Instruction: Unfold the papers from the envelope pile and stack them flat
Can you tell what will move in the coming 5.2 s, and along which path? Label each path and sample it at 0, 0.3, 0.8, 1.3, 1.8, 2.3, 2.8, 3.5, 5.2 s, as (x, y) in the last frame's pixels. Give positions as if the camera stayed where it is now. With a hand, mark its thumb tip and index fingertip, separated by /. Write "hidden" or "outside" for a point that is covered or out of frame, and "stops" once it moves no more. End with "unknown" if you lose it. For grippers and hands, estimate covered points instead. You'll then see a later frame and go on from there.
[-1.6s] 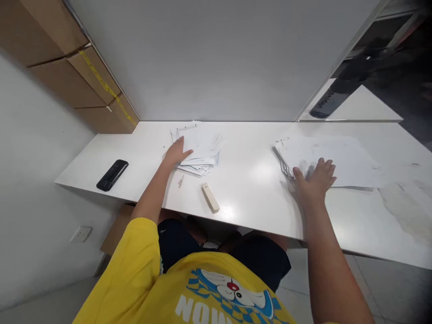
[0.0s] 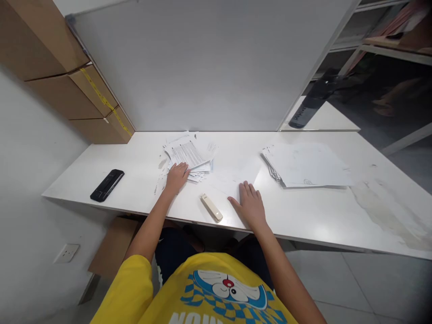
cream stapler: (211, 208) (211, 208) (211, 208) (211, 208) (211, 208) (211, 208) (211, 208) (211, 196) (212, 208)
blank white sheet: (236, 178) (249, 197) (250, 211) (238, 203) hidden hidden hidden hidden hidden
white sheet with dense printed text: (190, 153) (190, 153) (212, 170) (273, 220) (297, 203) (292, 194) (237, 243) (258, 228) (310, 165)
left hand: (189, 170)/(190, 167) (184, 167)/(188, 168) (209, 193)/(211, 192) (246, 239)/(250, 241) (257, 208)/(238, 181) (255, 199)/(254, 193) (207, 238)/(199, 223) (218, 220)/(226, 207) (196, 182)/(200, 171)
right hand: (231, 199)/(241, 184) (243, 226)/(255, 205) (267, 240)/(262, 218) (284, 249)/(278, 231) (342, 220)/(331, 213) (310, 213)/(312, 205) (267, 242)/(262, 233) (284, 217)/(280, 206) (306, 178)/(305, 186)

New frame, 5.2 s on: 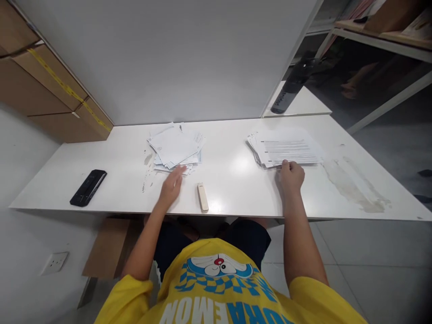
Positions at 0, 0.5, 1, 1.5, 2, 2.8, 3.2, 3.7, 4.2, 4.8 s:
white sheets with small round stamp: (177, 145) (195, 150) (203, 151) (239, 171) (251, 180) (242, 220) (241, 220) (265, 187) (288, 157) (283, 146)
left hand: (184, 176)/(187, 164) (185, 173)/(193, 166) (183, 171)/(193, 157) (197, 171)/(195, 155) (218, 176)/(221, 173) (205, 213)/(211, 201) (206, 216)/(211, 204) (198, 205)/(198, 191) (200, 208)/(201, 197) (182, 164)/(181, 154)

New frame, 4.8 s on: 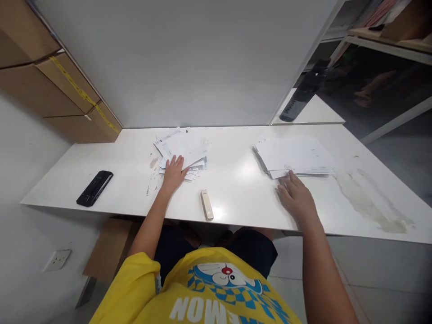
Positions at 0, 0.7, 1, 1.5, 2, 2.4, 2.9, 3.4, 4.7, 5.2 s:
cream stapler: (207, 205) (207, 205) (207, 205) (207, 205) (207, 205) (207, 205) (207, 205) (207, 205) (207, 195) (207, 201)
plain white sheets: (188, 148) (218, 166) (221, 171) (224, 169) (227, 170) (243, 181) (258, 191) (269, 195) (255, 223) (273, 193)
pale blue sheet with red stamp: hidden hidden hidden (194, 154) (178, 153) (185, 157) stops
left hand: (188, 169)/(187, 159) (203, 185)/(221, 179) (197, 169)/(186, 156) (190, 160)/(187, 166) (174, 161)/(171, 158) (208, 172)/(210, 167) (238, 170)/(233, 165) (246, 175)/(245, 169) (216, 214)/(220, 199) (176, 176)/(177, 164)

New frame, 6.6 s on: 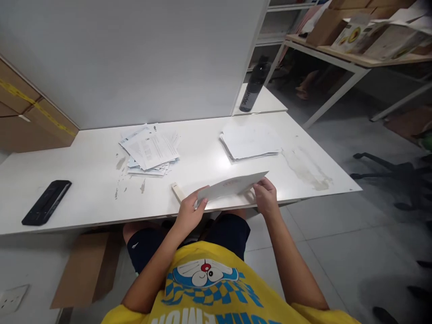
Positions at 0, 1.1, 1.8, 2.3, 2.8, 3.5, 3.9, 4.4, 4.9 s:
pale blue sheet with red stamp: (231, 187) (214, 215) (238, 169) (252, 143) stops
printed sheets with QR code: (153, 148) (153, 148) (153, 148) (157, 148) (178, 164) (193, 170) (202, 170) (211, 165) (204, 183)
left hand: (206, 195)/(210, 188) (186, 208)/(190, 196) (185, 205)/(188, 191) (159, 175)/(158, 161) (159, 186)/(171, 173) (158, 180)/(165, 168) (155, 178)/(166, 166) (154, 166)/(151, 150) (186, 170)/(192, 171)
right hand: (250, 183)/(249, 180) (236, 208)/(234, 206) unknown

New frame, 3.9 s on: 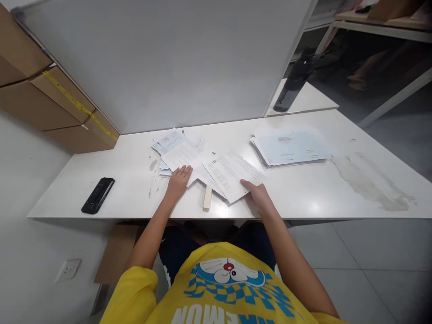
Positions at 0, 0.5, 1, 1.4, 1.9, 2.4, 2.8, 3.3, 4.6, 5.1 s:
printed sheets with QR code: (233, 175) (244, 170) (240, 190) (258, 193) (231, 200) (249, 191) (270, 206) (243, 230) (244, 224) (291, 146)
left hand: (184, 179)/(194, 168) (182, 168)/(180, 152) (220, 175)/(224, 176) (201, 185)/(198, 191) (201, 190)/(203, 188) (214, 205)/(210, 197) (235, 204)/(232, 193) (213, 200)/(216, 187) (211, 200)/(213, 184) (212, 200)/(208, 182)
right hand: (241, 179)/(244, 176) (250, 180)/(255, 170) (267, 194)/(262, 181) (283, 191)/(280, 189) (251, 191)/(248, 191) (278, 192)/(284, 171) (291, 202)/(288, 190) (266, 224)/(259, 217) (272, 223)/(266, 218) (313, 141)/(316, 137)

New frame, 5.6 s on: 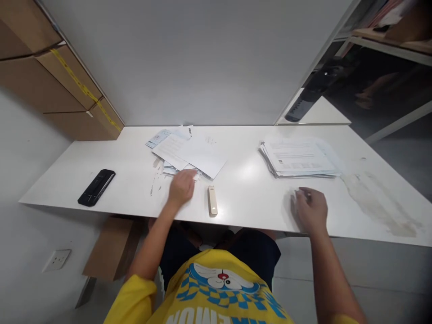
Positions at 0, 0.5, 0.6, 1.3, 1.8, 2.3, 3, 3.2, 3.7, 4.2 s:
white-backed pale blue sheet with red stamp: (205, 157) (212, 159) (213, 159) (206, 157) (219, 163) (196, 186) (213, 189) (214, 184) (290, 213) (234, 241)
pale blue printed form: (171, 150) (171, 150) (171, 150) (170, 155) (186, 171) (178, 142) (243, 169) stops
left hand: (194, 177)/(197, 165) (191, 177)/(199, 174) (196, 179)/(203, 177) (184, 172)/(188, 160) (175, 170)/(178, 168) (163, 180)/(168, 174) (194, 179)/(195, 173) (187, 190)/(188, 180) (248, 219)/(239, 197) (199, 231)/(202, 234)
right hand: (299, 190)/(297, 187) (243, 192)/(237, 183) (231, 188)/(227, 177) (219, 176)/(207, 171) (240, 170)/(236, 157) (223, 190)/(220, 191) (237, 198)/(235, 190) (246, 212)/(238, 195) (298, 216)/(300, 208) (262, 243)/(257, 236)

